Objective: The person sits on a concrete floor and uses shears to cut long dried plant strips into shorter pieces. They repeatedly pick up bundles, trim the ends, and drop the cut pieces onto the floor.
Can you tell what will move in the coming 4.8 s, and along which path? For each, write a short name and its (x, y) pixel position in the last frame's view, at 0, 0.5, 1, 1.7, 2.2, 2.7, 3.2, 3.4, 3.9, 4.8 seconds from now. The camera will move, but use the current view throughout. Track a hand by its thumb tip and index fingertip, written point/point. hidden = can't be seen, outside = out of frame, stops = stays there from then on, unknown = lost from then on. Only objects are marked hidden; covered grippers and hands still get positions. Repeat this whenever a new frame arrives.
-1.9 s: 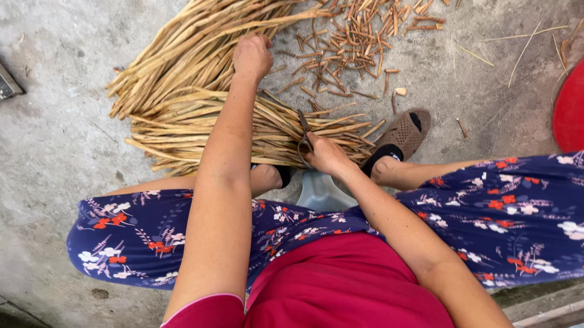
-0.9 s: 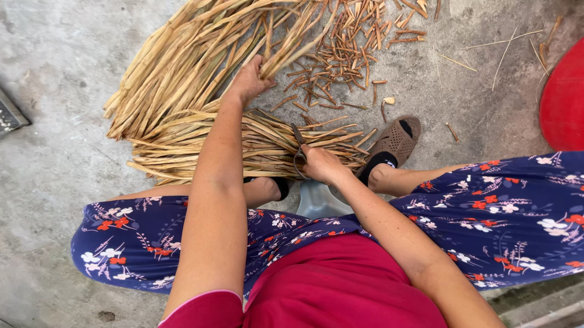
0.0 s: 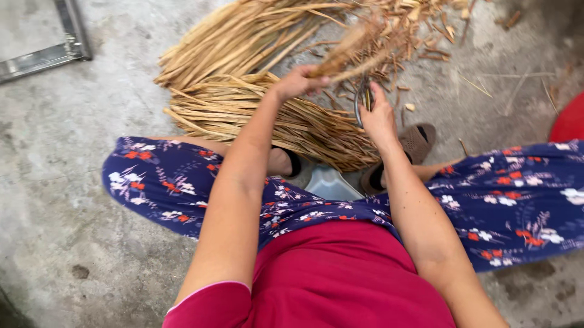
metal shears: (364, 94) (363, 97) (364, 86) (396, 83) (393, 80) (357, 102) (347, 106) (343, 105) (386, 101) (355, 98)
bunch of dried plant strips: (330, 66) (309, 54) (321, 62) (317, 62) (313, 65) (309, 65) (307, 66) (307, 66) (296, 61) (308, 66)
left hand: (330, 82)/(333, 79) (317, 67)/(319, 65) (326, 79)/(327, 78) (322, 75)/(324, 74) (321, 79)/(319, 80) (316, 73)/(320, 74) (316, 72)/(321, 73) (317, 71)/(321, 74) (309, 68)/(313, 67) (314, 69)/(322, 74)
right hand: (360, 103)/(372, 81) (347, 105)/(367, 83) (350, 101)/(371, 80) (377, 85)/(396, 75) (374, 86)/(386, 78) (344, 110)/(357, 100) (339, 113)/(340, 112) (333, 116)/(338, 110) (381, 91)/(375, 98) (340, 105)/(350, 95)

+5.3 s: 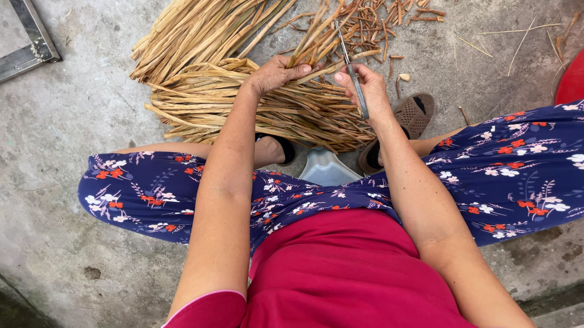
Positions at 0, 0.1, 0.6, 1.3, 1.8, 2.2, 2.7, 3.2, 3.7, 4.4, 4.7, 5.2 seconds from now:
metal shears: (351, 72) (355, 71) (362, 65) (366, 66) (396, 51) (355, 72) (352, 75) (352, 69) (353, 65) (358, 70) (361, 65) (360, 78)
bunch of dried plant strips: (306, 53) (307, 54) (310, 53) (309, 51) (308, 56) (302, 49) (302, 51) (298, 50) (290, 51) (295, 52) (295, 52) (310, 67)
left hand: (311, 70)/(318, 66) (313, 72)/(320, 67) (315, 67)/(314, 65) (314, 62)/(313, 56) (311, 66)/(309, 71) (308, 57)/(304, 73) (307, 65)/(310, 58) (298, 50)/(306, 47) (297, 49)/(300, 54) (299, 52)/(298, 59) (300, 54)/(302, 54) (309, 77)/(306, 74)
right hand: (336, 76)/(340, 74) (339, 76)/(343, 74) (346, 74)/(355, 65) (351, 73)/(358, 68) (381, 49)/(382, 48) (340, 84)/(354, 71) (338, 92)/(354, 70) (340, 83)/(353, 70) (338, 81)/(356, 63) (343, 79)/(351, 71) (347, 73)/(354, 73) (351, 80)/(352, 87)

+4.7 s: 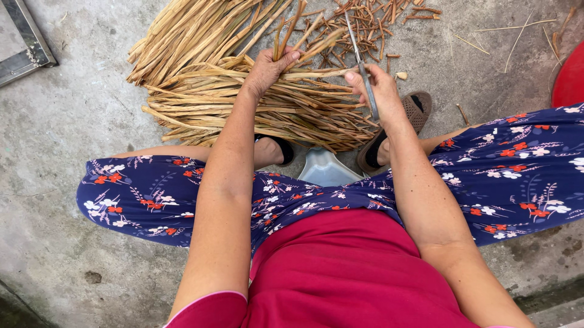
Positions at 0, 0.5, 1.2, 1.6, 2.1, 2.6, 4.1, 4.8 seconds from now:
metal shears: (361, 66) (360, 79) (357, 78) (371, 65) (341, 82) (309, 132) (344, 75) (328, 70)
bunch of dried plant strips: (294, 53) (310, 68) (314, 77) (319, 73) (304, 96) hidden hidden hidden
small bunch of dried plant strips: hidden hidden hidden hidden hidden (262, 31) (296, 31) (301, 39)
left hand: (299, 55)/(301, 55) (309, 78)/(306, 75) (301, 94)/(327, 65) (309, 87)/(323, 61) (319, 113)/(312, 84) (269, 56)/(250, 39) (300, 41)/(301, 40) (305, 45)/(308, 48)
right hand: (348, 74)/(355, 73) (351, 81)/(352, 88) (349, 82)/(347, 84) (358, 70)/(361, 72) (337, 87)/(342, 68) (313, 146)/(314, 125) (329, 86)/(343, 74) (318, 87)/(333, 69)

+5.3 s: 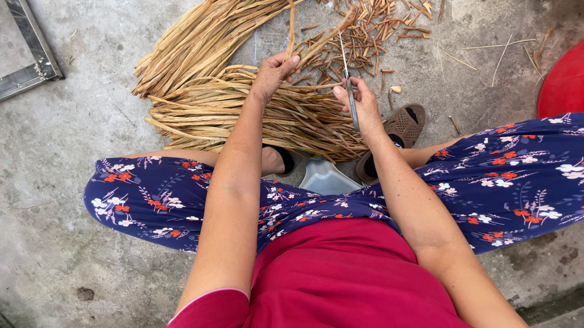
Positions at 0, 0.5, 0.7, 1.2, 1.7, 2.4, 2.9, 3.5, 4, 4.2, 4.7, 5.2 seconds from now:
metal shears: (349, 82) (361, 75) (361, 75) (384, 58) (401, 60) (400, 67) (307, 135) (310, 146) (308, 140) (309, 135) (331, 92) (340, 94)
small bunch of dried plant strips: (301, 55) (307, 64) (315, 58) (343, 64) (335, 60) (331, 74) (339, 102) (339, 102) hidden hidden hidden hidden
bunch of dried plant strips: hidden hidden hidden hidden hidden hidden hidden (281, 40) (302, 91) (315, 89) (306, 60) (289, 50)
left hand: (300, 57)/(303, 59) (311, 69)/(314, 61) (318, 70)/(321, 60) (312, 76)/(319, 69) (310, 78)/(317, 70) (323, 94)/(319, 74) (278, 57)/(273, 46) (273, 52)/(272, 39) (293, 105)/(297, 93) (304, 103)/(309, 97) (297, 73)/(295, 84) (288, 54)/(289, 66)
right hand: (337, 87)/(344, 79) (346, 81)/(350, 79) (349, 80)/(353, 79) (371, 66)/(378, 62) (390, 63)/(392, 62) (389, 61)/(404, 49) (314, 148)/(314, 138) (317, 156)/(314, 142) (315, 151)/(314, 136) (315, 143)/(310, 128) (330, 91)/(333, 71) (334, 105)/(344, 94)

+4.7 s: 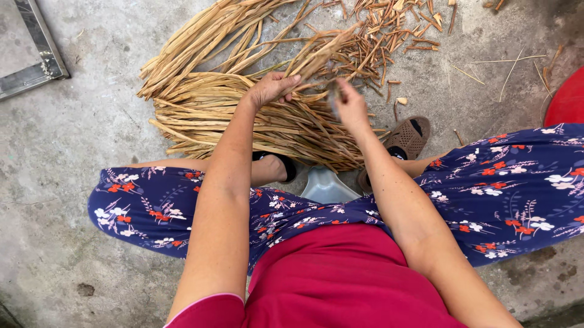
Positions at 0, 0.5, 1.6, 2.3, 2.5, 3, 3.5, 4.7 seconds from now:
metal shears: (333, 97) (342, 99) (326, 89) (341, 88) (333, 87) (345, 84) (350, 82) (335, 98)
bunch of dried plant strips: (308, 64) (292, 54) (302, 68) (303, 67) (308, 67) (290, 61) (290, 65) (291, 70)
left hand: (300, 77)/(298, 88) (291, 58)/(292, 69) (302, 77)/(301, 86) (302, 72)/(300, 88) (306, 76)/(303, 88) (294, 67)/(295, 71) (294, 76)/(296, 72) (295, 79)/(298, 80)
right hand: (332, 95)/(336, 75) (335, 109)/(346, 98) (318, 109)/(335, 86) (325, 97)/(342, 81) (321, 106)/(339, 83) (333, 94)/(343, 84) (337, 89)/(350, 80) (325, 105)/(330, 100)

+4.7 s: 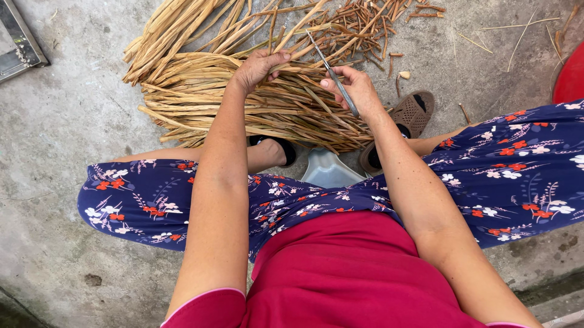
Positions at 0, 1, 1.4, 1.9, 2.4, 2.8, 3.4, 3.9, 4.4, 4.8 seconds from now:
metal shears: (333, 75) (345, 87) (340, 88) (343, 92) (336, 77) (349, 71) (356, 79) (363, 62) (368, 58) (332, 70)
bunch of dried plant strips: (285, 46) (260, 39) (258, 40) (273, 44) (278, 46) (300, 62) hidden hidden hidden hidden
single dried plant strip: hidden hidden hidden hidden (277, 37) (277, 37) (296, 40) (311, 42) (313, 38) (309, 76)
left hand: (289, 56)/(292, 56) (273, 33)/(277, 40) (265, 31)/(272, 35) (282, 47)/(287, 51) (284, 46)/(289, 46) (301, 76)/(301, 71) (305, 25)/(299, 1) (294, 58)/(301, 54) (292, 60)/(293, 57) (305, 90)/(301, 74)
right hand: (323, 82)/(328, 77) (335, 87)/(338, 94) (329, 85)/(330, 94) (333, 87)/(337, 96) (324, 82)/(331, 78) (336, 75)/(340, 75) (353, 69)/(343, 79) (356, 59)/(353, 65) (358, 56)/(357, 58) (328, 77)/(335, 56)

